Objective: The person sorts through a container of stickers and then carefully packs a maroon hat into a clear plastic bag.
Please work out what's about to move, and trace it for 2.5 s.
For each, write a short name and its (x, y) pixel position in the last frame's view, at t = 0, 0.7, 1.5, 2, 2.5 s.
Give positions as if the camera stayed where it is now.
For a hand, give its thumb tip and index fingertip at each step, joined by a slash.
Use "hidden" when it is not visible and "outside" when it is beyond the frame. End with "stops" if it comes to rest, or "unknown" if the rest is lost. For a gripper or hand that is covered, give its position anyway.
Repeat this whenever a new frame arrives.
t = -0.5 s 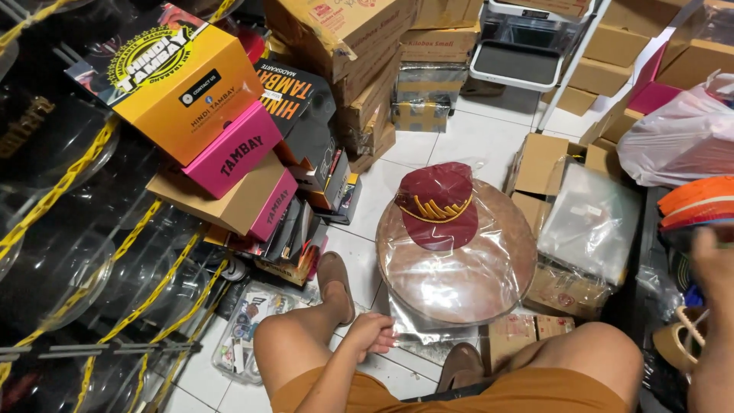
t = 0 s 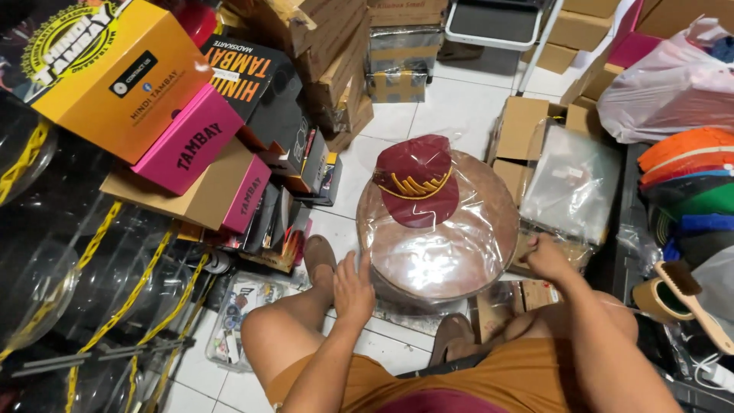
clear plastic bag: (427, 229) (430, 230) (427, 201) (425, 202) (422, 197)
maroon cap with gold embroidery: (416, 181) (418, 196) stops
left hand: (368, 286)/(367, 249) (381, 285)/(394, 275) (366, 208)/(371, 211) (378, 206)/(374, 210) (419, 210)/(392, 179)
right hand: (524, 260)/(526, 247) (515, 279)/(498, 268) (483, 180)/(482, 182) (463, 189)/(466, 192) (444, 183)/(453, 171)

